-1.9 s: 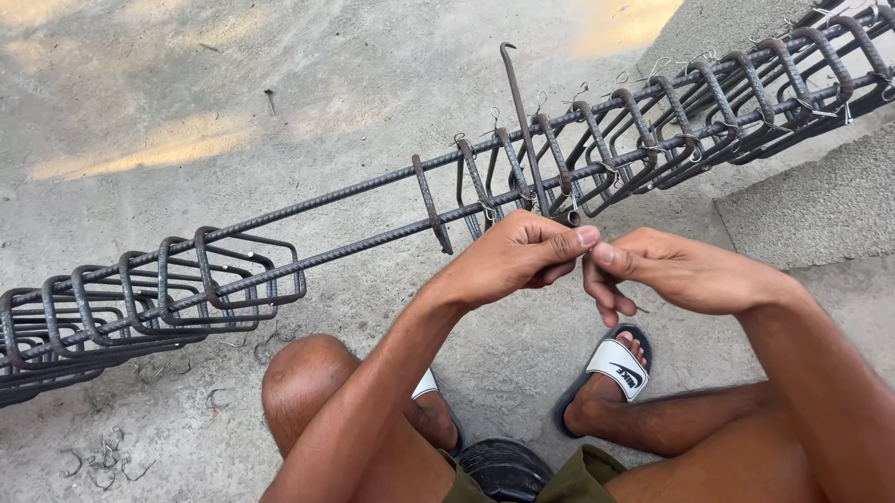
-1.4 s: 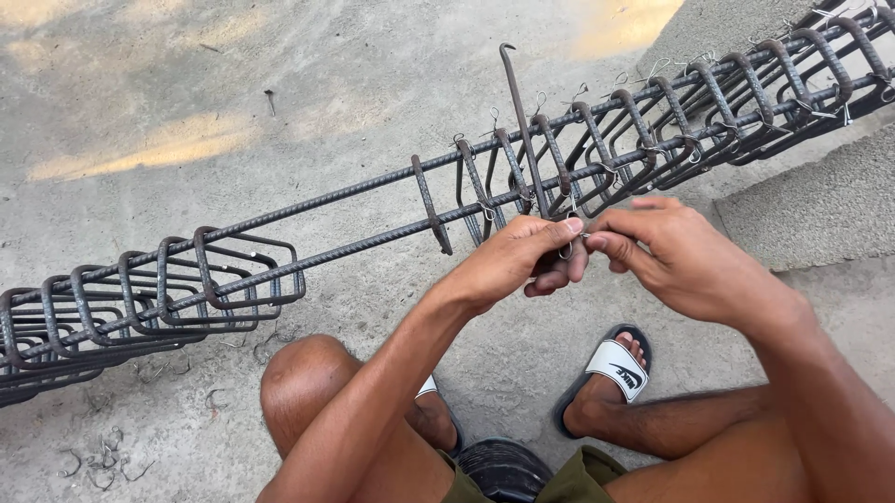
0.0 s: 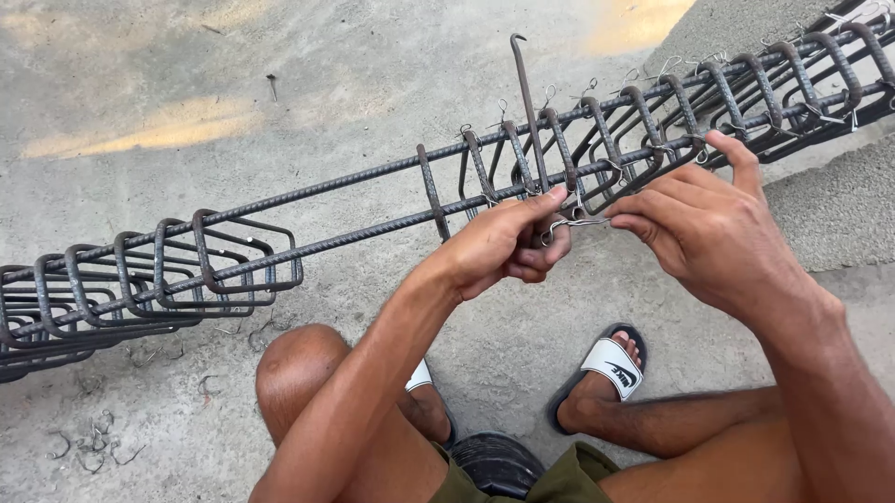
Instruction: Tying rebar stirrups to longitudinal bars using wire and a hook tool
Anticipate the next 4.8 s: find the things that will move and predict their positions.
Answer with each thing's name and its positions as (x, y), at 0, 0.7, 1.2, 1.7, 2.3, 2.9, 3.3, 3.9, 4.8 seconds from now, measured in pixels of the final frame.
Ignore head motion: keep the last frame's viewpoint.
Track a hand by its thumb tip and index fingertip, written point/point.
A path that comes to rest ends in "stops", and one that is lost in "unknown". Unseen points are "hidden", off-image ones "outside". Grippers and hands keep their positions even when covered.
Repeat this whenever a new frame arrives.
short piece of tie wire: (575, 222) (561, 221) (514, 158) (491, 109) hidden hidden hidden hidden (409, 146)
left hand: (559, 186)/(552, 261) (546, 201)/(501, 254) (458, 129)/(438, 174) (448, 60)/(437, 100) (471, 111)/(424, 146) (422, 155)/(419, 164) (410, 168)/(411, 179) (413, 148)/(414, 146) (406, 132)/(409, 142)
right hand: (626, 223)/(621, 219) (583, 223)/(583, 223) (573, 164)/(573, 165) (533, 135)/(535, 120) (538, 147)/(541, 140) (465, 160)/(481, 158) (465, 162)/(477, 163) (469, 155)/(476, 151) (449, 149)/(457, 154)

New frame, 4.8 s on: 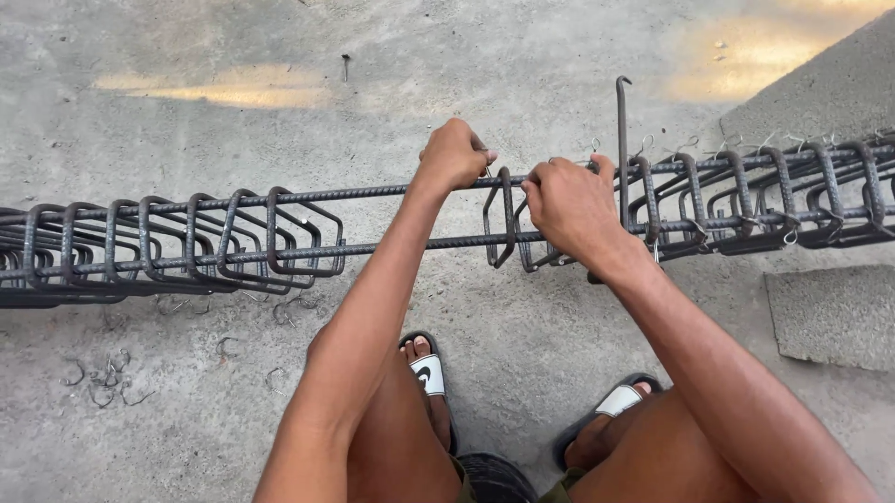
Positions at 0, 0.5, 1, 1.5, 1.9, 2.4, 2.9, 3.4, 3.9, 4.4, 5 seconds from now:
metal rebar tying hook tool: (624, 173) (624, 173) (624, 173) (624, 173) (624, 173) (624, 173) (632, 178) (656, 187) (562, 288) (477, 278) (490, 263)
short piece of tie wire: (488, 170) (492, 161) (501, 163) (523, 154) hidden hidden hidden (514, 170) (507, 167) (503, 175) hidden
left hand: (487, 156)/(486, 165) (492, 151)/(490, 155) (490, 152)/(496, 166) (516, 176)/(513, 174) (496, 152)/(499, 145) (489, 136)/(494, 131) (514, 156)/(503, 155) (525, 163)/(511, 160) (522, 157)/(510, 154) (509, 165)/(510, 165) (526, 167)/(529, 169)
right hand: (531, 185)/(535, 190) (529, 179)/(538, 176) (519, 161)/(525, 148) (536, 149)/(529, 146) (605, 183)/(637, 181) (624, 240)/(643, 208) (638, 251)/(651, 181) (685, 262)/(663, 237) (598, 335)/(592, 317) (489, 330)/(481, 316) (498, 298)/(489, 289)

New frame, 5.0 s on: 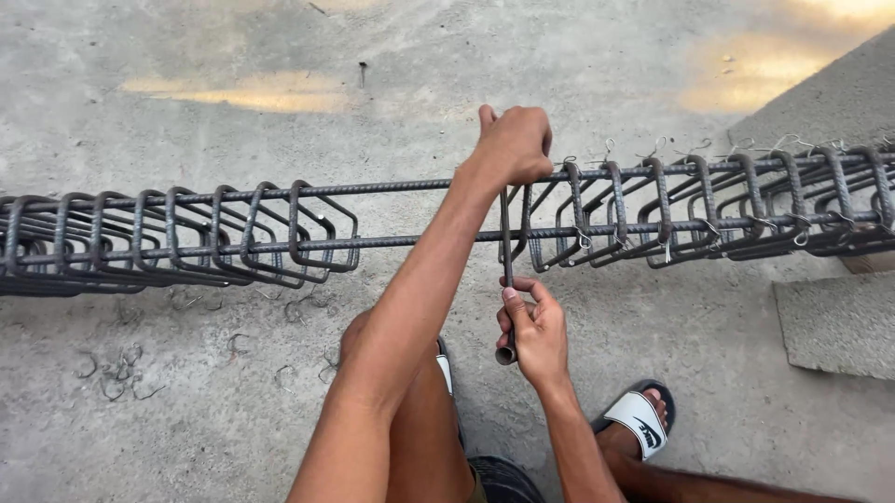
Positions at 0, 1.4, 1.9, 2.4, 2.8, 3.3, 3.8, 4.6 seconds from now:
metal rebar tying hook tool: (506, 257) (587, 286) (597, 289) (591, 288) (593, 289) (619, 255) (632, 272) (625, 255)
right hand: (511, 293)/(503, 285) (602, 344)/(600, 328) (615, 350)/(623, 322) (603, 339)/(609, 313) (612, 334)/(607, 299) (682, 333)/(643, 254) (660, 365)/(639, 267) (710, 334)/(696, 294)

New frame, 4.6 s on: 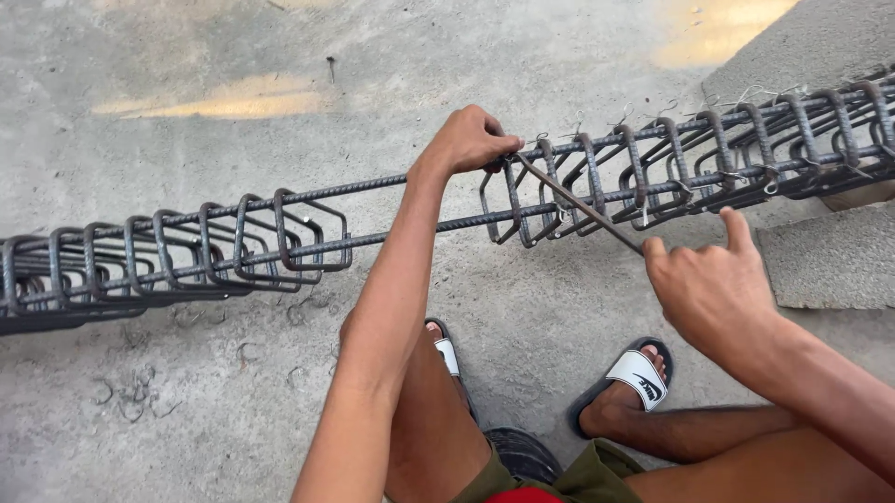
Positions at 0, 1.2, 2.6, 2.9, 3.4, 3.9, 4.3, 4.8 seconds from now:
metal rebar tying hook tool: (598, 219) (577, 252) (607, 225) (606, 224) (596, 225) (580, 236) (582, 240) (573, 239)
short piece of tie wire: (509, 155) (507, 152) (499, 148) (499, 148) (489, 145) (501, 150) stops
left hand: (521, 146)/(507, 155) (511, 142)/(510, 151) (505, 157)/(492, 153) (505, 158)/(492, 152) (508, 164)/(490, 158) (496, 146)/(495, 143) (501, 143)/(493, 146) (504, 137)/(490, 145)
right hand: (686, 285)/(670, 249) (617, 328)/(607, 300) (636, 276)/(645, 258) (634, 275)/(644, 257) (621, 277)/(633, 258) (613, 289)/(625, 266) (614, 291)/(623, 267) (610, 291)/(614, 271)

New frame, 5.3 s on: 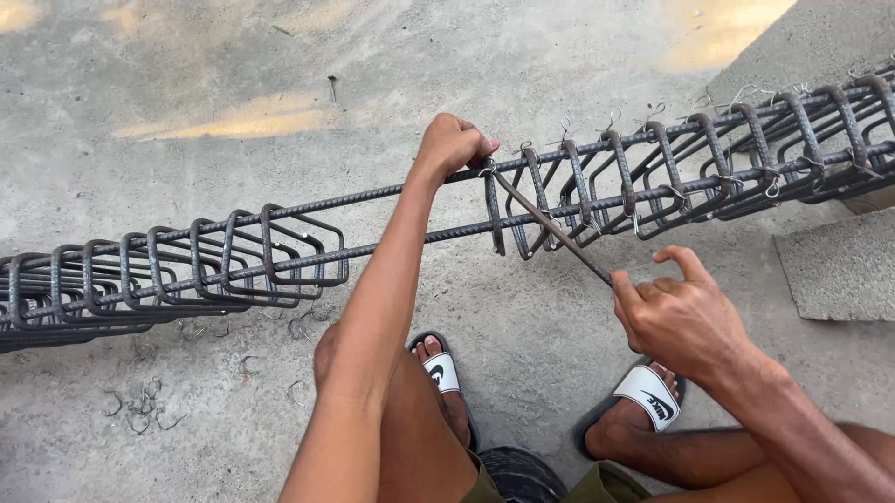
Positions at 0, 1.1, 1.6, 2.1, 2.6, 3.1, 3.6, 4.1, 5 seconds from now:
metal rebar tying hook tool: (571, 246) (579, 267) (580, 260) (585, 257) (587, 274) (509, 265) (505, 265) (496, 249) (478, 237)
left hand: (491, 147)/(487, 154) (515, 177)/(489, 164) (514, 181)/(487, 165) (517, 179)/(488, 161) (522, 177)/(489, 163) (502, 148)/(493, 154) (495, 149)/(485, 161) (489, 138)/(489, 145) (490, 118)/(486, 131)
right hand: (626, 294)/(632, 288) (614, 313)/(625, 292) (617, 312)/(628, 289) (623, 310)/(633, 287) (623, 334)/(628, 316) (513, 325)/(522, 303) (509, 314)/(516, 302) (499, 296)/(502, 280) (485, 295)/(492, 276)

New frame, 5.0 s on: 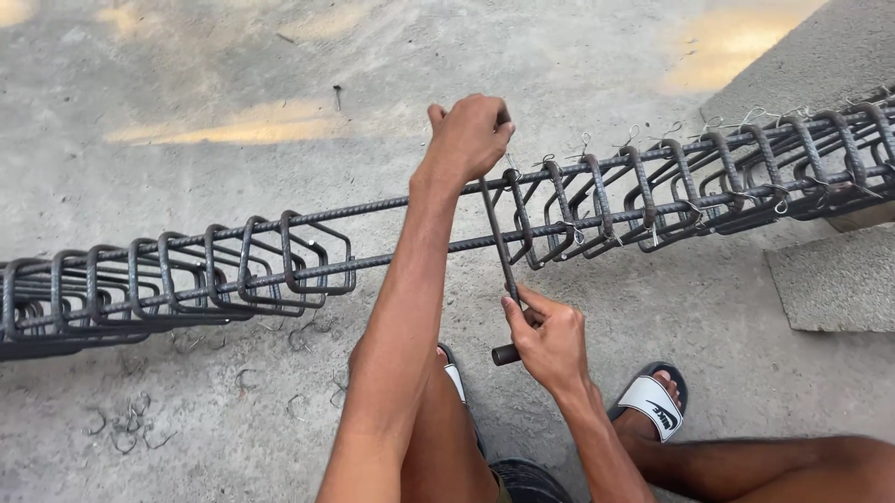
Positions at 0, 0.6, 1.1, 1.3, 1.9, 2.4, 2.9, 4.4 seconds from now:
metal rebar tying hook tool: (501, 249) (531, 243) (530, 247) (528, 245) (511, 252) (508, 244) (560, 264) (518, 274)
short piece of tie wire: (509, 163) (504, 165) (503, 167) (501, 163) (501, 166) (501, 166) hidden (485, 179)
left hand: (513, 130)/(508, 143) (492, 169)/(491, 160) (494, 173)/(492, 164) (490, 170)/(487, 161) (460, 132)/(459, 138) (469, 135)/(463, 140) (538, 155)/(501, 176) (494, 202)/(481, 178)
right hand: (508, 307)/(514, 288) (529, 301)/(527, 282) (519, 305)/(518, 287) (520, 305)/(520, 287) (521, 313)/(524, 292) (518, 302)/(522, 283) (562, 332)/(565, 308) (511, 333)/(514, 311)

